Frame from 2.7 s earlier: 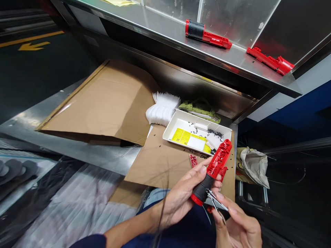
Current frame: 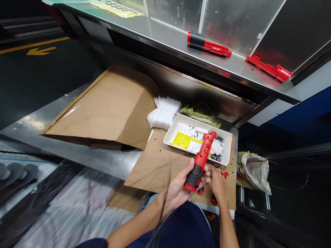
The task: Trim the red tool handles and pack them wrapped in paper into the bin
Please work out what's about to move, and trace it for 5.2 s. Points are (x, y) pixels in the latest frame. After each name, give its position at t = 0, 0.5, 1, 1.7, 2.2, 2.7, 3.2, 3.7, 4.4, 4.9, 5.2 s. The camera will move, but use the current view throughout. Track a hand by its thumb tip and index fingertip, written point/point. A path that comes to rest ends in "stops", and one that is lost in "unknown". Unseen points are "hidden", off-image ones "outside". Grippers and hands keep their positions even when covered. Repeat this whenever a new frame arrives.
red tool handle with black grip: (201, 161) (186, 170) (189, 173) (194, 196) (189, 158) (187, 166) (192, 173) (190, 159) (189, 144) (201, 155) (201, 156)
metal nail clippers: (209, 171) (215, 170) hidden hidden (214, 171) (215, 170) (217, 169) (214, 169) (210, 169) stops
left hand: (196, 157)/(209, 159) (202, 182)/(205, 164) (207, 187)/(213, 170) (207, 195)/(216, 178) (190, 165)/(199, 147) (200, 178)/(208, 156) (205, 185)/(213, 165) (199, 169)/(197, 146) (190, 143)/(191, 140) (200, 164)/(202, 153) (199, 152)/(202, 160)
right hand: (211, 174)/(209, 166) (214, 184)/(210, 181) (215, 180)/(208, 174) (210, 176)/(205, 177) (218, 180)/(214, 188) (210, 180)/(204, 168) (213, 181)/(207, 170) (217, 174)/(209, 169) (213, 150)/(213, 143) (220, 145)/(219, 138) (219, 160)/(221, 147)

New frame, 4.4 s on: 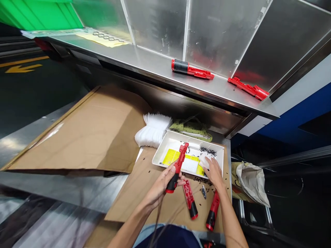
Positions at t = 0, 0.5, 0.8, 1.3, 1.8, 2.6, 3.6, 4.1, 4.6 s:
red tool handle with black grip: (178, 167) (191, 179) (192, 180) (194, 188) (196, 188) hidden (200, 188) (202, 184) (181, 223)
white sponge block: (205, 161) (209, 159) (208, 175) (212, 172) (206, 181) (196, 192) (203, 185) (203, 186) (225, 206)
left hand: (179, 168)/(181, 161) (189, 193)/(193, 176) (189, 177)/(192, 185) (188, 177)/(194, 205) (190, 183)/(183, 205) unknown
right hand: (206, 167)/(207, 158) (213, 162)/(212, 154) (211, 183)/(212, 167) (206, 191)/(204, 175) (206, 192)/(203, 177) (205, 193)/(200, 178) (210, 189)/(204, 174) (207, 193)/(205, 177) (223, 217)/(217, 197)

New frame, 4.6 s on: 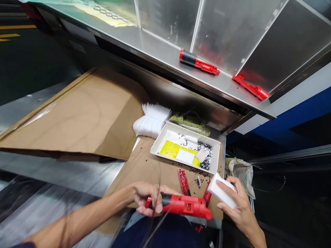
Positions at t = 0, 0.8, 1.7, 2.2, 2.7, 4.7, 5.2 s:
red tool handle with black grip: (180, 205) (165, 245) (166, 244) (164, 246) (153, 190) (138, 169) (138, 169)
red tool handle with black grip: (184, 183) (184, 183) (184, 183) (184, 183) (184, 183) hidden (199, 196)
white sponge block: (222, 191) (188, 231) (193, 238) (196, 239) (225, 210) hidden (275, 244)
left hand: (159, 218)/(186, 208) (142, 247)/outside outside (142, 247)/outside (140, 211)/(157, 186) unknown
right hand: (218, 202)/(214, 184) outside outside outside (233, 227)/(226, 197) unknown

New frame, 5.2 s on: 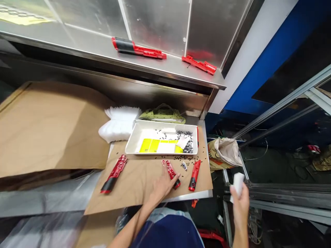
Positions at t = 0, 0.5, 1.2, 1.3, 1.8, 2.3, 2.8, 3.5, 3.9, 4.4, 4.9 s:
red tool handle with black grip: (172, 174) (150, 185) (152, 161) (154, 158) (154, 153) (160, 160) (160, 162) (166, 162) stops
metal nail clippers: (184, 166) (184, 166) (187, 164) (187, 163) (177, 182) (174, 189) (173, 190) (172, 190) (187, 190) (176, 188) (176, 188)
white sponge block: (237, 186) (180, 150) (170, 141) stops
left hand: (180, 174)/(172, 169) (160, 189)/(157, 183) (156, 159)/(163, 169) (157, 156)/(167, 165) (154, 153)/(163, 159) (150, 153)/(170, 151) (148, 156)/(170, 151) (155, 157)/(174, 152) (157, 155)/(174, 152) (159, 157)/(175, 151) (159, 157)/(176, 152)
right hand: (233, 188)/(239, 182) (182, 157)/(186, 149) (181, 162)/(181, 167) (184, 161)/(184, 166) (169, 185)/(178, 180) (165, 196)/(171, 191) (163, 196)/(168, 192) (164, 191)/(167, 192) (174, 197)/(179, 192) (167, 192)/(172, 188) (170, 190)/(174, 190)

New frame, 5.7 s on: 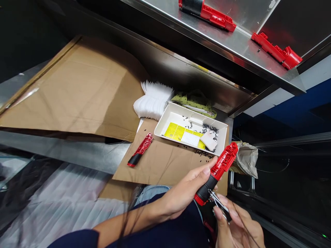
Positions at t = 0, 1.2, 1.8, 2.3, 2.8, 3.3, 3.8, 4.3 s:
red tool handle with black grip: (217, 174) (217, 173) (218, 172) (217, 173) (217, 172) (218, 172) (215, 171) (212, 169)
metal nail clippers: (219, 204) (228, 210) (219, 203) (220, 202) (226, 205) (219, 200) (221, 199) (239, 183)
left hand: (216, 166)/(221, 159) (216, 168)/(219, 156) (218, 171)/(221, 156) (216, 168)/(223, 158) (216, 167)/(219, 156) (217, 166)/(223, 156) (216, 165)/(220, 155) (209, 162)/(217, 155)
right hand: (217, 210)/(229, 216) (224, 215)/(240, 219) (216, 208)/(228, 214) (215, 208)/(229, 211) (220, 210)/(234, 215) (215, 206)/(227, 212) (217, 205)/(231, 207) (233, 185)/(242, 184)

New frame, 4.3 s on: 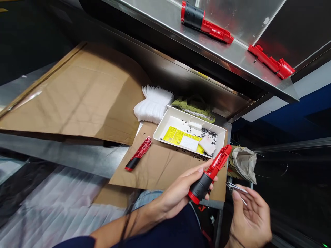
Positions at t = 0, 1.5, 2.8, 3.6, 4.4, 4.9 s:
red tool handle with black grip: (210, 174) (179, 169) (184, 159) (181, 158) (182, 164) (183, 166)
left hand: (208, 167)/(216, 161) (200, 179)/(190, 171) (193, 169)/(189, 158) (191, 168)/(190, 153) (194, 175)/(192, 163) (198, 175)/(194, 165)
right hand: (231, 191)/(240, 190) (207, 175)/(203, 179) (222, 178)/(219, 186) (212, 172)/(209, 170) (207, 174)/(202, 171) (210, 172)/(206, 171)

